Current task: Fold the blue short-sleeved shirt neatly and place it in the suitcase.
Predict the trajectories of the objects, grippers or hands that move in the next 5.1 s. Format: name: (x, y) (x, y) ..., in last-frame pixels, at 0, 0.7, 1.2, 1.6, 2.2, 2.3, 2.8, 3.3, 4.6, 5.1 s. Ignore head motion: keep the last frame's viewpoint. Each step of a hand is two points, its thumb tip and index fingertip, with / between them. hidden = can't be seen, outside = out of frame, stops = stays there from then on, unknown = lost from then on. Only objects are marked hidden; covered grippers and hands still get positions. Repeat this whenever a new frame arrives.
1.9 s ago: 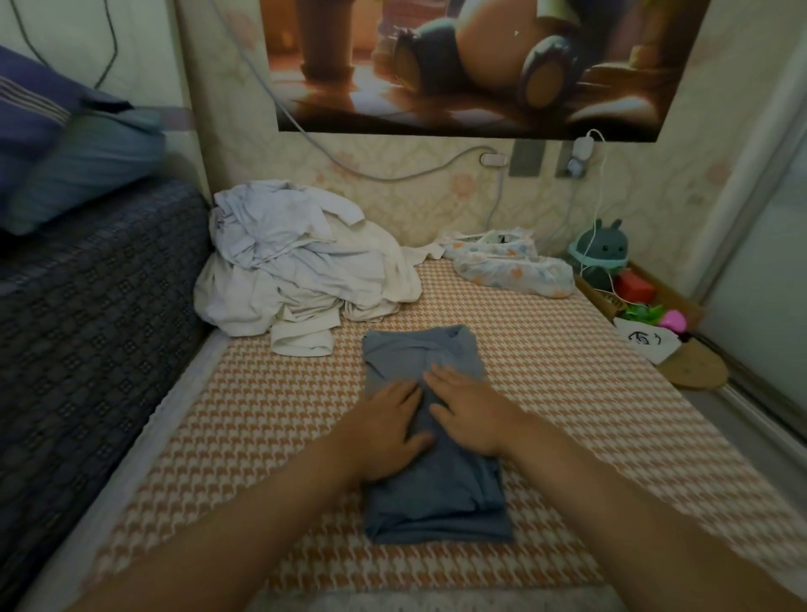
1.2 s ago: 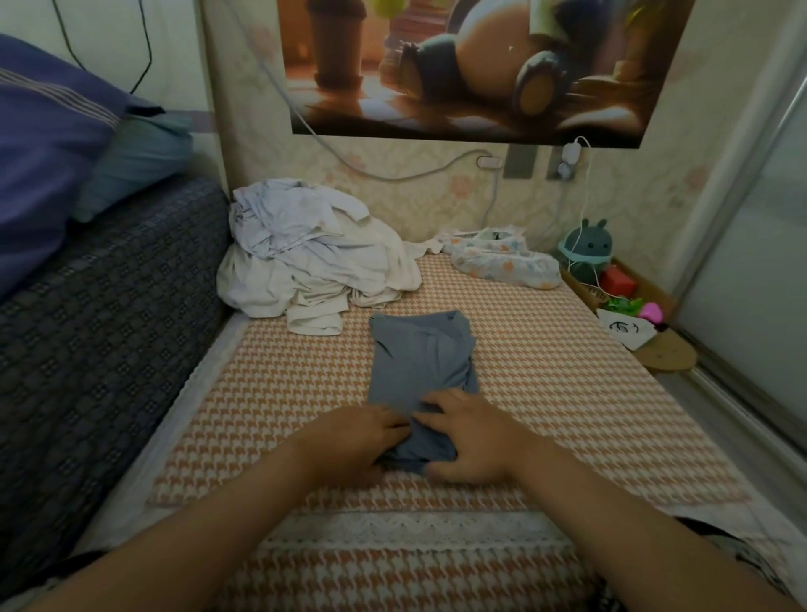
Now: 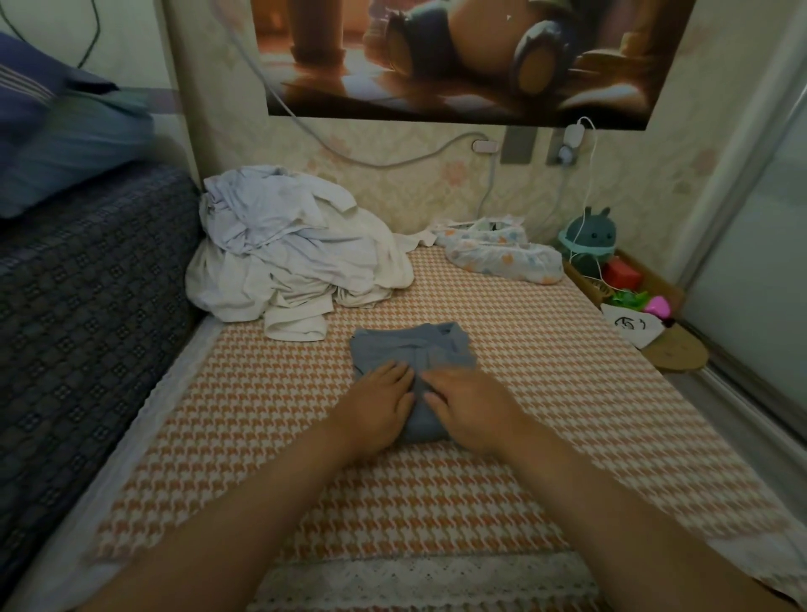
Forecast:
blue short-sleeved shirt: (416, 379) (414, 372) (421, 376) (424, 377) (408, 423) (407, 421) (399, 420) (490, 390) (636, 407) outside
left hand: (413, 391)/(411, 364) (388, 419)/(397, 374) (374, 341)/(364, 318) (430, 380)/(416, 341) (388, 366)/(394, 369) (387, 360)/(382, 368) (384, 354)/(379, 343) (468, 329)/(455, 287) (629, 361)/(608, 336) outside
right hand: (428, 388)/(421, 374) (445, 417)/(438, 373) (458, 346)/(467, 344) (437, 348)/(428, 320) (414, 394)/(428, 393) (405, 383)/(420, 377) (393, 384)/(414, 334) (494, 356)/(491, 329) (645, 382)/(648, 357) outside

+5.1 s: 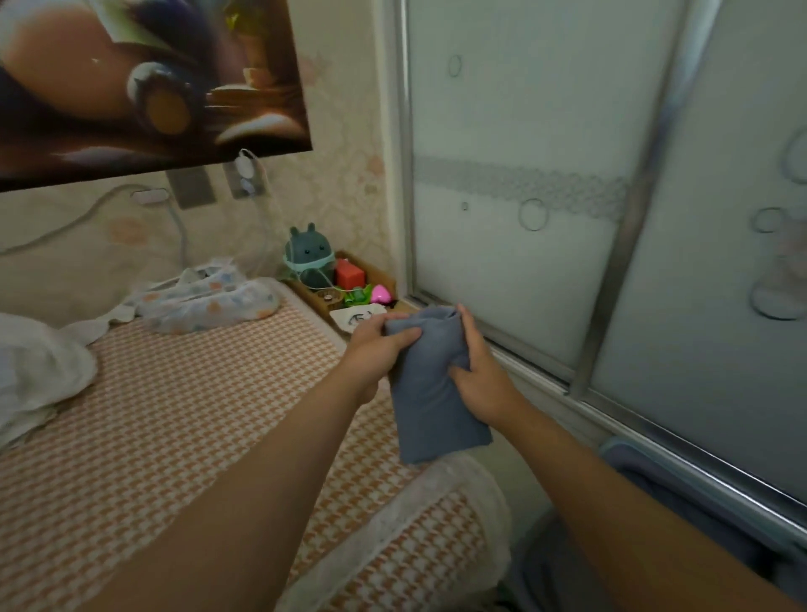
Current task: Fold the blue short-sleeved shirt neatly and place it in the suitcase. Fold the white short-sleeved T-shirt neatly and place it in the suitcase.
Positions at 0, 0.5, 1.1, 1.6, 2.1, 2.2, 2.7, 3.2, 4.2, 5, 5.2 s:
blue short-sleeved shirt: (432, 385) (623, 494) (618, 519) (626, 501) (618, 491) (618, 491) (619, 492) hidden hidden hidden hidden
left hand: (420, 331)/(414, 321) (607, 435)/(584, 406) (590, 517)/(581, 475) (589, 503)/(580, 474) (590, 498)/(580, 472) (590, 498)/(581, 472) (596, 494)/(581, 463) (458, 365)/(450, 345) outside outside outside
right hand: (442, 360)/(458, 308) (648, 477)/(653, 441) (639, 535)/(668, 511) (597, 527)/(620, 493) (595, 517)/(623, 486) (597, 514)/(622, 485) (616, 484)/(634, 478) (464, 365)/(457, 359) outside outside outside

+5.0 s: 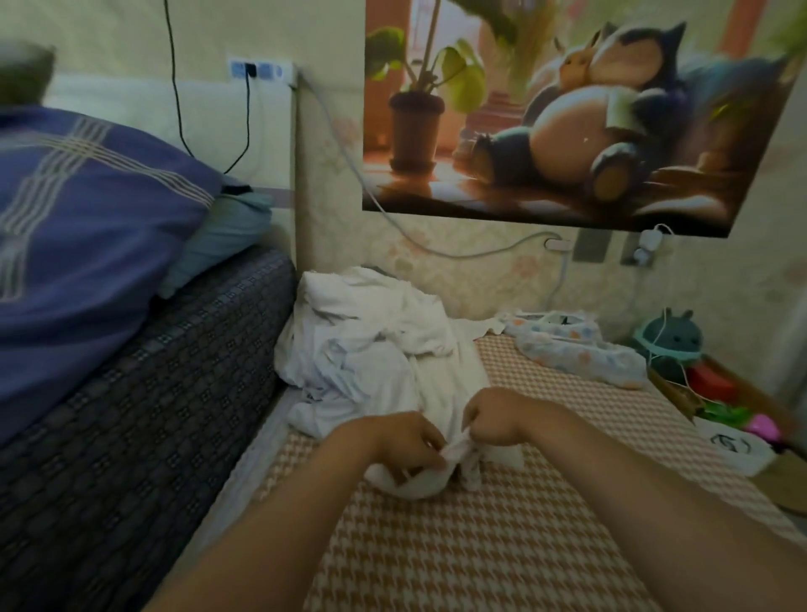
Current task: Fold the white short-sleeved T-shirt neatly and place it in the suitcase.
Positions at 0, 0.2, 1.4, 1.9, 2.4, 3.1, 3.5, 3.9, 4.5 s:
white printed T-shirt: (372, 397) (387, 419) (555, 603) (479, 519) (479, 519) (479, 519) (531, 590) (526, 506) (518, 522)
cream-white garment: (397, 322) (397, 322) (397, 322) (388, 356) (382, 332) (369, 329) stops
left hand: (444, 458)/(444, 462) (393, 423)/(392, 380) (497, 502)/(486, 527) (439, 442)/(441, 417) (358, 328)/(366, 312) (408, 375)/(407, 352) (467, 511)/(479, 497) (430, 377)/(439, 362) (461, 414)/(459, 401)
right hand: (475, 428)/(472, 435) (421, 424)/(408, 404) (531, 436)/(534, 444) (453, 453)/(460, 393) (414, 382)/(419, 362) (416, 393)/(411, 375) (508, 509)/(511, 485) (553, 386)/(550, 381) (519, 425)/(516, 396)

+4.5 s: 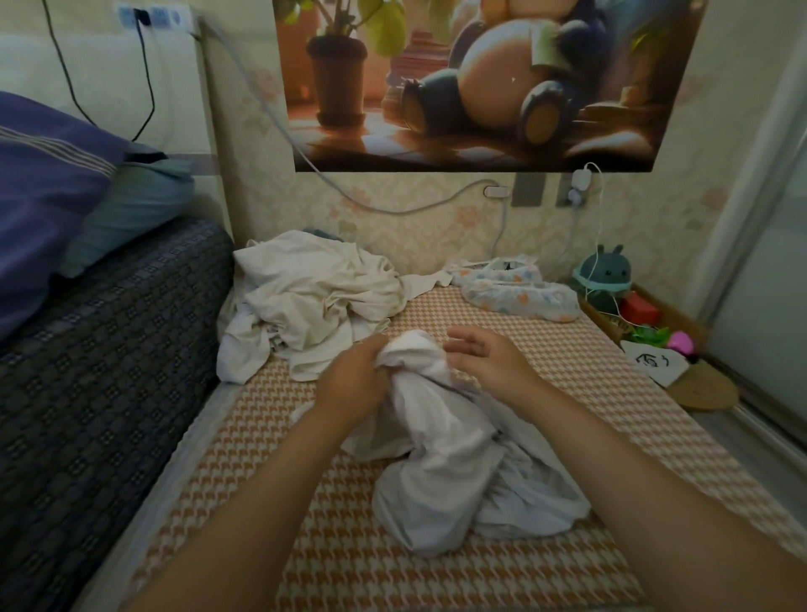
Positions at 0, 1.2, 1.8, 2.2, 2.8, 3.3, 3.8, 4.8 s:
white printed T-shirt: (454, 448) (427, 449) (390, 441) (392, 426) (372, 417) (366, 485) (387, 465) (421, 435)
left hand: (391, 358)/(391, 347) (373, 420)/(379, 389) (289, 368)/(259, 334) (323, 424)/(338, 415) (320, 433)/(336, 423) (281, 414)/(282, 386) (326, 353)/(341, 327) (352, 322)/(339, 325)
right hand: (446, 361)/(443, 335) (442, 393)/(452, 399) (381, 411)/(379, 386) (420, 378)/(416, 358) (403, 417)/(405, 433) (363, 384)/(354, 359) (429, 353)/(428, 338) (463, 323)/(458, 324)

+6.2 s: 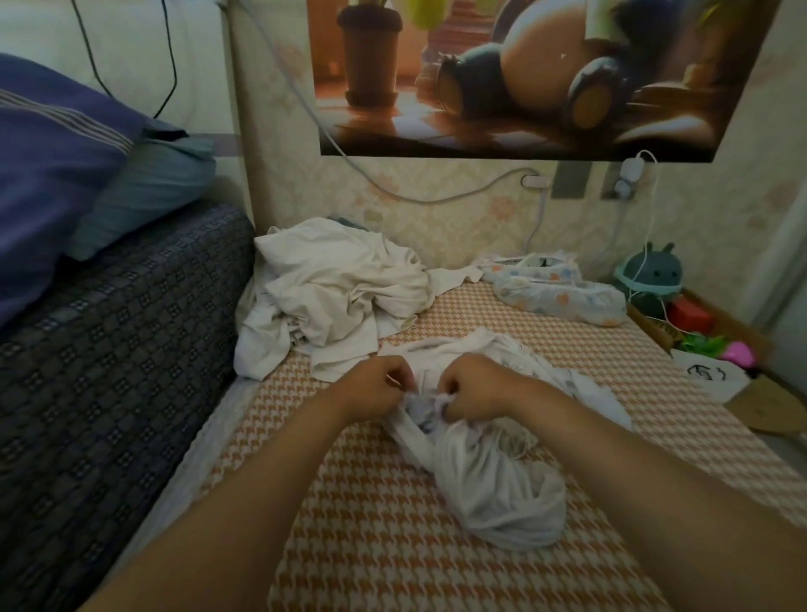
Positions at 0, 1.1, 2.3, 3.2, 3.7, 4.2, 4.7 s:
white printed T-shirt: (479, 442) (459, 408) (442, 393) (424, 381) (462, 439) (481, 479) (475, 463)
left hand: (390, 390)/(412, 391) (369, 399)/(385, 364) (363, 375)/(375, 374) (394, 351)/(397, 344) (456, 512)/(454, 502) (457, 483)/(479, 468) (489, 370)/(488, 375)
right hand: (442, 416)/(441, 410) (452, 374)/(468, 351) (509, 362)/(506, 383) (447, 343)/(435, 346) (508, 472)/(530, 487) (535, 445)/(518, 439) (547, 382)/(549, 382)

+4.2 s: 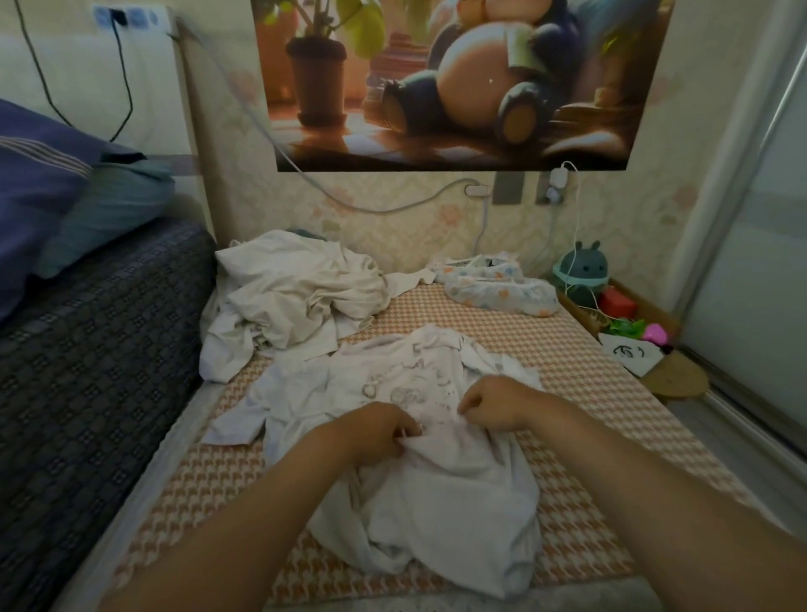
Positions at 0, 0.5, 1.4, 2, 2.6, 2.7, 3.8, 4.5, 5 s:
white printed T-shirt: (422, 448) (423, 439) (445, 413) (401, 424) (389, 427) (391, 424) (381, 410) (396, 415) (384, 408)
left hand: (400, 452)/(421, 439) (431, 357)/(432, 362) (461, 314)/(467, 295) (324, 364)/(318, 350) (337, 395)/(323, 394) (336, 388)/(319, 390) (288, 347)/(293, 332) (362, 464)/(345, 449) (266, 393)/(296, 391)
right hand: (466, 415)/(454, 413) (484, 365)/(486, 366) (533, 333)/(535, 308) (399, 343)/(383, 333) (380, 379)/(384, 373) (384, 354)/(387, 360) (358, 350)/(363, 315) (361, 471)/(381, 462) (422, 375)/(416, 369)

